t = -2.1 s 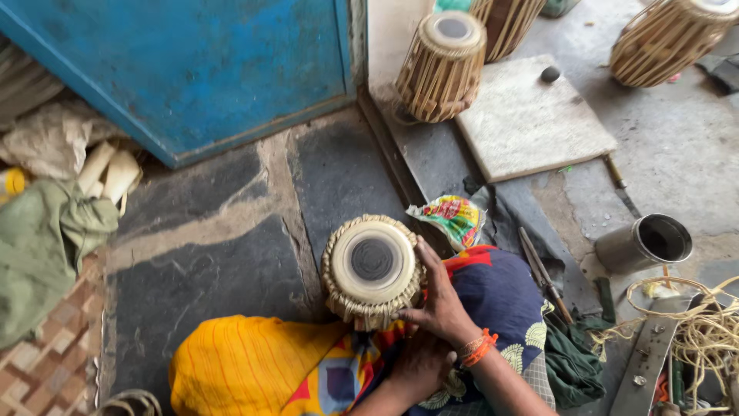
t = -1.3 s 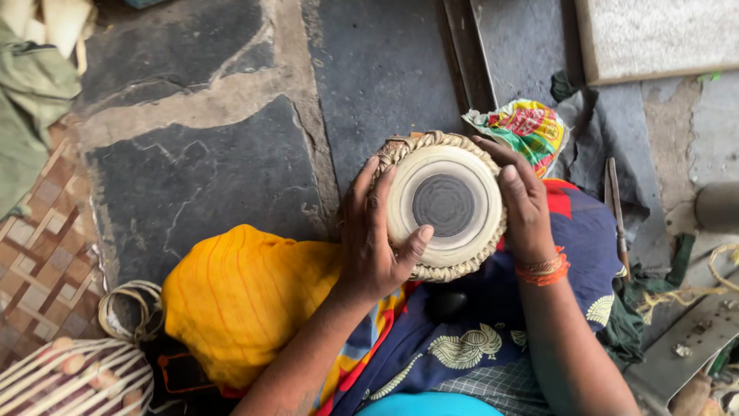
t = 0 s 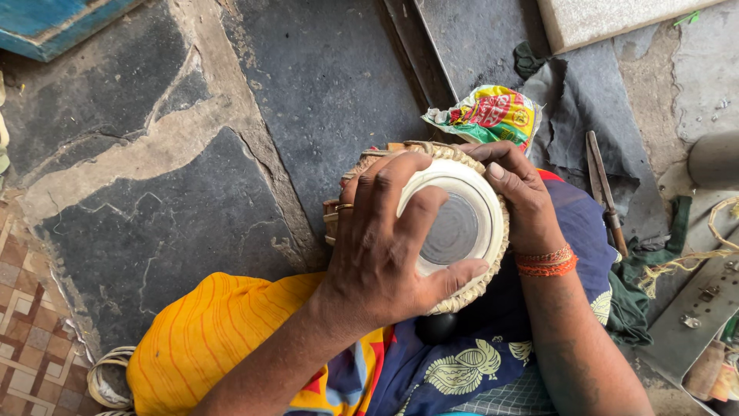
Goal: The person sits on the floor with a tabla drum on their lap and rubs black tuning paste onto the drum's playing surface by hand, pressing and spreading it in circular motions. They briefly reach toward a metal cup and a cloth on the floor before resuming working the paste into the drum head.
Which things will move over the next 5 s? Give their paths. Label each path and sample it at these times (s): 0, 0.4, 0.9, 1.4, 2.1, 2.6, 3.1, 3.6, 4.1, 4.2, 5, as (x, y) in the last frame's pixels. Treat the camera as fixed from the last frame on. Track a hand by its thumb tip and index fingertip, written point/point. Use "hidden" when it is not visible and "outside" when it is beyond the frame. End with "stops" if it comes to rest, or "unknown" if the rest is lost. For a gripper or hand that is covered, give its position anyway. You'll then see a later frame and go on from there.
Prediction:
small tabla drum with braided rim: (430, 226) (424, 225) (413, 221) (406, 218) (396, 208) (395, 198) (392, 186) (374, 168) (334, 175) (331, 179) (342, 157)
smooth black polishing stone: (436, 326) (436, 326) (436, 326) (436, 326) (436, 326) (436, 326) (436, 326) (436, 326) (379, 272) (383, 279) (238, 207)
left hand: (477, 268)/(439, 198) (468, 268)/(437, 202) (463, 259)/(423, 186) (459, 266)/(418, 175) (468, 268)/(437, 177) (451, 280)/(428, 191) (451, 255)/(425, 166) (426, 199)/(379, 125) (352, 201)/(291, 110) (357, 246)/(295, 163) (329, 231)/(241, 134)
right hand: (494, 168)/(474, 156) (493, 165)/(475, 154) (482, 164)/(464, 152) (474, 161)/(456, 149) (464, 152)/(447, 141) (457, 136)/(440, 124) (456, 120)/(439, 111) (473, 114)/(467, 102) (390, 281)/(385, 246) (397, 286)/(390, 251) (289, 171)/(259, 132)

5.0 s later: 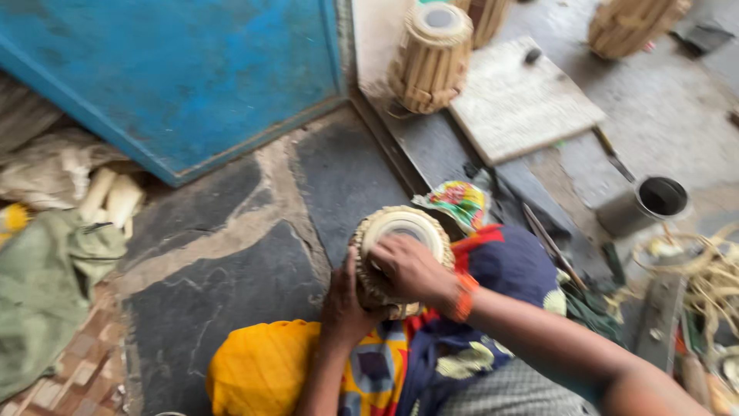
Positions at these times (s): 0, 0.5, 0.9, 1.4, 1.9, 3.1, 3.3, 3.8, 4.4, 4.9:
small tabla drum with braided rim: (400, 261) (397, 265) (413, 254) (426, 246) (431, 249) stops
smooth black polishing stone: (379, 263) hidden hidden hidden (440, 184) (447, 190) (432, 223) (439, 204) (446, 184) (429, 225)
left hand: (398, 306)/(350, 246) (401, 321)/(347, 278) (423, 296)/(391, 229) (447, 282)/(393, 215) (456, 282)/(398, 215) (454, 284)/(401, 215) (457, 277)/(405, 211) (454, 283)/(399, 213) (452, 282)/(399, 213) (454, 280)/(405, 211)
right hand: (379, 263)/(367, 240) (361, 253)/(360, 240) (374, 245)/(372, 227) (402, 206)/(409, 194) (422, 207)/(432, 201) (422, 203)/(441, 197) (417, 235)/(421, 215) (423, 211)/(437, 204) (422, 198)/(440, 197) (414, 234)/(416, 212)

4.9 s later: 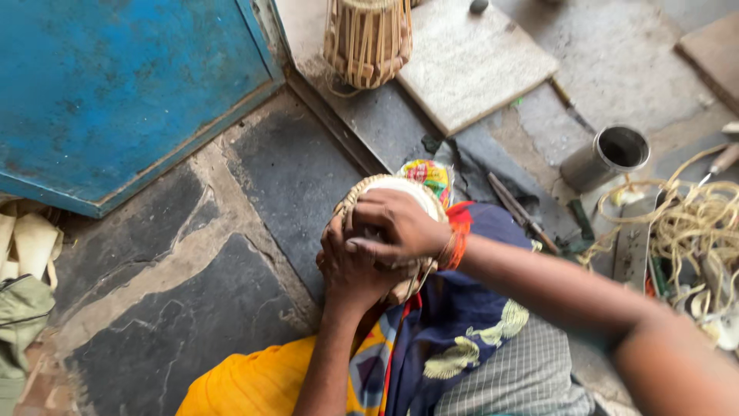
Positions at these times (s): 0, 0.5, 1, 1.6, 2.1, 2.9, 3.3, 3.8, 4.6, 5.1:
small tabla drum with braided rim: (387, 237) (389, 234) (387, 233) (385, 236) (382, 232) (378, 237) (382, 230) (379, 237) (380, 240) (370, 239)
smooth black polishing stone: (371, 231) (372, 170) (348, 232) hidden hidden hidden hidden hidden hidden hidden
left hand: (414, 268)/(351, 206) (400, 271)/(348, 210) (403, 268)/(345, 210) (389, 274)/(342, 215) (394, 270)/(337, 218) (388, 269)/(330, 215) (389, 268)/(341, 212) (392, 268)/(332, 214) (395, 268)/(332, 217) (397, 264)/(326, 213)
right hand: (365, 231)/(364, 206) (353, 189)/(376, 180) (333, 233)/(337, 210) (323, 229)/(331, 204) (322, 208)/(338, 194) (308, 206)/(330, 191) (320, 225)/(337, 202) (328, 205)/(344, 194) (315, 206)/(336, 189) (336, 205)/(355, 188)

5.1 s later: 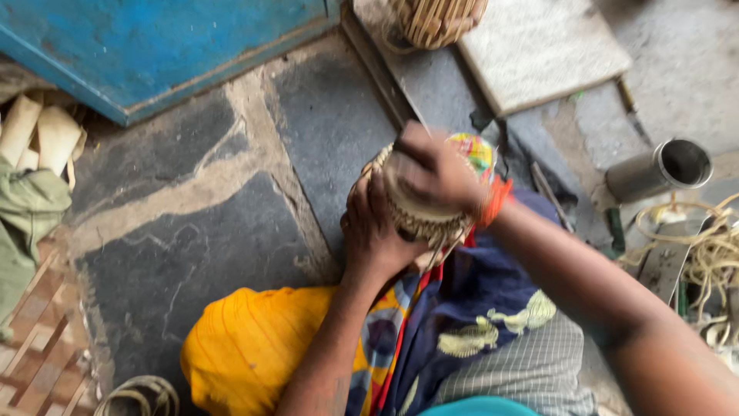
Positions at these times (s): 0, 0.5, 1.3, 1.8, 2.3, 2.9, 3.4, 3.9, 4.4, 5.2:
right hand: (389, 163)/(412, 149) (411, 184)/(415, 149) (411, 165)/(424, 149) (392, 174)/(398, 150) (392, 130)/(393, 124) (389, 142)/(378, 130) (386, 129)/(384, 122) (381, 136)/(377, 127) (380, 134)/(388, 128) (366, 147)/(384, 139)

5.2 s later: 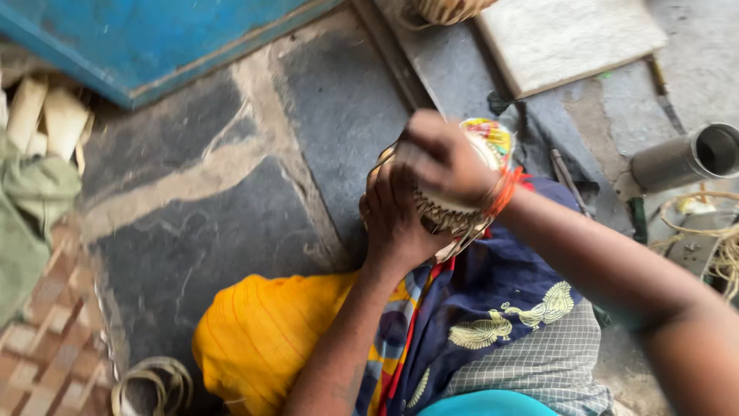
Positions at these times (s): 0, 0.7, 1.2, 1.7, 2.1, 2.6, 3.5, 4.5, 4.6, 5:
small tabla drum with braided rim: (432, 199) (430, 194) (436, 194) (436, 192) (437, 194) (437, 187) (433, 194) (427, 193) (420, 186) (426, 191)
left hand: (456, 227)/(405, 160) (452, 228)/(392, 154) (448, 228)/(392, 154) (450, 229)/(396, 153) (446, 233)/(399, 156) (460, 236)/(410, 162) (470, 250)/(421, 171) (468, 238)/(419, 164) (468, 225)/(405, 157) (440, 231)/(389, 152)
right hand: (398, 142)/(417, 133) (422, 159)/(430, 145) (432, 156)/(441, 139) (430, 166)/(441, 147) (422, 139)/(430, 122) (422, 167)/(440, 158) (458, 131)/(454, 132) (437, 149)/(446, 143) (441, 174)/(444, 165) (436, 166)/(448, 163)

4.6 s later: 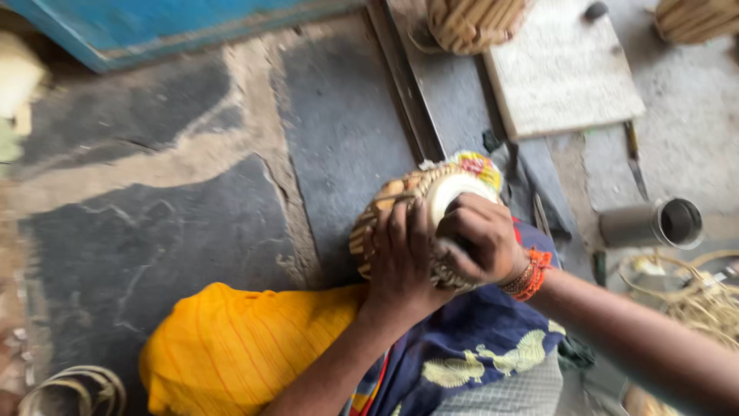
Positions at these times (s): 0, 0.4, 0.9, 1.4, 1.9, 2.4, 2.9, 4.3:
small tabla drum with braided rim: (430, 226) (432, 230) (416, 218) (394, 235) (406, 237) (381, 212) (379, 211) (384, 202)
left hand: (470, 273)/(423, 197) (437, 271)/(403, 186) (396, 261)/(378, 190) (392, 269)/(354, 200) (431, 205)/(427, 196) (395, 124)/(371, 130) (422, 150)/(414, 146) (405, 123)/(392, 126)
right hand: (452, 216)/(457, 208) (445, 206)/(458, 204) (379, 221)/(388, 201) (384, 194)/(399, 175) (405, 283)/(451, 213) (378, 254)/(426, 171) (376, 252)/(421, 173) (374, 245)/(421, 154)

